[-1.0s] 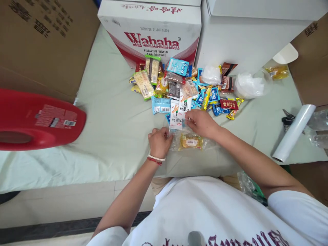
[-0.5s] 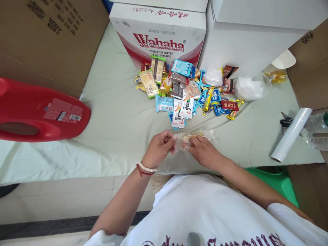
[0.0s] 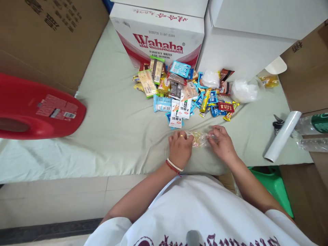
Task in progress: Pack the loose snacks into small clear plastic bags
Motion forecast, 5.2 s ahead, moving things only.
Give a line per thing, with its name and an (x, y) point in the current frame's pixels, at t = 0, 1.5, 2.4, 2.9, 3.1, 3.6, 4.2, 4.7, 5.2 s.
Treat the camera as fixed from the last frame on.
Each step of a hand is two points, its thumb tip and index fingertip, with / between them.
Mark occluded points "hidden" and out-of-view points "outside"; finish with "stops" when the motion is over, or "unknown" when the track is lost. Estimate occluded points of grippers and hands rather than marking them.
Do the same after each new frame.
yellow snack in clear plastic wrap: (196, 139) hidden (267, 80) stops
clear plastic bag: hidden hidden (207, 98) (193, 104) (195, 107) (180, 119) (189, 142) (194, 139) (196, 140)
clear plastic bag: hidden hidden (203, 107) (193, 128) (193, 128) (199, 126) (207, 111) stops
crumpled clear plastic bag: hidden hidden (214, 96) (219, 112) (236, 86) hidden hidden hidden hidden
left hand: (190, 141)/(191, 140) (152, 158)/(156, 153) (172, 147)/(175, 149) (182, 125)/(182, 120) (188, 115)/(192, 108) (171, 114)/(172, 122) (187, 129)/(188, 133) (193, 132)/(192, 135) (191, 135)/(190, 138)

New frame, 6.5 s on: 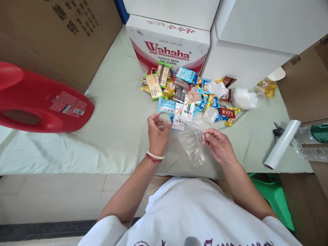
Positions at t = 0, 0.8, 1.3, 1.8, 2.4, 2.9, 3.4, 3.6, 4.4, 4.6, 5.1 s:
clear plastic bag: (192, 141) (197, 144) (197, 146) (198, 142) (198, 143) (196, 139) (197, 141) (196, 138) (197, 140) (201, 143) (188, 144)
left hand: (172, 122)/(162, 119) (199, 134)/(195, 137) (197, 131)/(194, 134) (193, 135)/(195, 136) (196, 142)/(194, 145) (192, 138)/(192, 142) (200, 142)/(195, 144) (202, 146)/(198, 147) (183, 137)/(176, 138) (177, 133)/(169, 136) (169, 118)/(161, 118)
right hand: (205, 134)/(204, 133) (204, 135)/(204, 132) (201, 141)/(192, 135) (210, 144)/(200, 140) (201, 134)/(199, 137) (201, 137)/(199, 139) (209, 135)/(205, 138) (198, 140)/(197, 141) (220, 129)/(220, 130) (239, 133)/(237, 135) (218, 121)/(218, 122)

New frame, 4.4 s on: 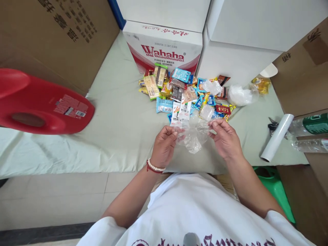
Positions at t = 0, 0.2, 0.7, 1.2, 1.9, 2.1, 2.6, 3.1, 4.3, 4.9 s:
clear plastic bag: (194, 135) (197, 136) (186, 141) (181, 144) (191, 146) (190, 148) (190, 148) (190, 148) (187, 155) (182, 143)
white snack packets: (180, 111) (180, 111) (180, 111) (180, 111) (180, 111) (180, 113) (176, 119) (191, 115) (184, 141) (184, 141)
left hand: (179, 131)/(174, 134) (173, 127)/(166, 131) (166, 116)/(159, 117) (159, 128)/(149, 119) (169, 161)/(173, 144) (169, 166)/(174, 146) (170, 159)/(171, 143) (170, 154)/(171, 136) (164, 173)/(172, 168) (159, 152)/(161, 148)
right hand: (213, 123)/(214, 125) (230, 125)/(230, 128) (214, 117)/(215, 119) (203, 147)/(199, 137) (208, 126)/(201, 124) (189, 107)/(180, 106) (182, 114)/(173, 113) (199, 125)/(196, 113) (199, 164)/(192, 156) (204, 142)/(203, 144)

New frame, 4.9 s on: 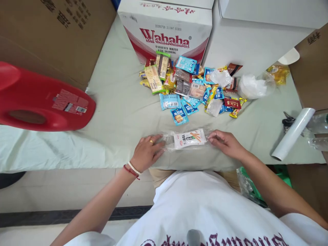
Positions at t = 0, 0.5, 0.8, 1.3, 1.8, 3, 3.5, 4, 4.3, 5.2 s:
clear plastic bag: (187, 140) (186, 132) (185, 135) (189, 140) (194, 138) (210, 143) (297, 92) (285, 86) stops
clear plastic bag: (215, 107) (215, 107) (215, 107) (215, 107) (215, 107) (215, 107) (215, 107) (215, 107) (208, 111) (206, 140)
white snack packets: (190, 138) (189, 137) (189, 137) (190, 137) (191, 138) (211, 143) (297, 92) (285, 86) stops
left hand: (164, 149)/(165, 145) (164, 132)/(155, 123) (162, 132)/(161, 130) (162, 134)/(159, 137) (188, 137)/(189, 138) (225, 157)/(226, 156) (159, 149)/(159, 148) (163, 150)/(162, 151) (164, 151)/(164, 152) (191, 136)/(191, 140)
right hand: (211, 140)/(210, 141) (190, 119)/(189, 110) (181, 120)/(179, 122) (185, 146)/(179, 146) (209, 135)/(210, 132) (215, 153)/(210, 144) (305, 83)/(299, 86) unknown

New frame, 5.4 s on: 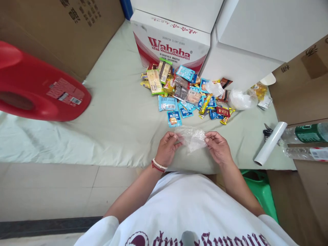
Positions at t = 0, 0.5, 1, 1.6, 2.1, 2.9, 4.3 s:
clear plastic bag: (193, 139) (194, 131) (198, 146) (192, 140) (188, 143) (184, 137) (187, 125)
left hand: (179, 135)/(176, 138) (186, 136)/(186, 140) (193, 138)/(190, 142) (189, 132)/(185, 133) (180, 127)/(182, 134) (168, 124)/(170, 133) (179, 124)/(181, 119)
right hand: (206, 139)/(207, 136) (212, 132)/(209, 128) (203, 136)/(202, 136) (194, 146)/(190, 143) (194, 144)/(190, 133) (205, 136)/(205, 135) (192, 132)/(190, 131)

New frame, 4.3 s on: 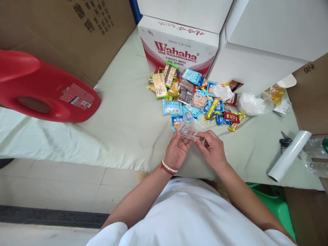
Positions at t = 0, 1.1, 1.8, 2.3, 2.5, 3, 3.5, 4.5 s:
clear plastic bag: (191, 131) (195, 145) (192, 147) (194, 148) (196, 147) (196, 147) (196, 147) (181, 147)
red-edged brown snack packet: (187, 85) (187, 85) (187, 85) (187, 85) (187, 85) (187, 85) (196, 78) (201, 107)
left hand: (181, 130)/(184, 125) (168, 125)/(163, 129) (167, 136)/(158, 126) (182, 155)/(179, 138) (178, 155)/(175, 138) (174, 154)/(174, 140) (173, 154)/(174, 140) (179, 164)/(177, 143)
right hand: (195, 139)/(194, 137) (222, 129)/(226, 133) (221, 128)/(222, 128) (208, 167)/(208, 150) (225, 151)/(223, 139) (203, 106)/(199, 106) (200, 78)/(197, 79) (186, 157)/(186, 154)

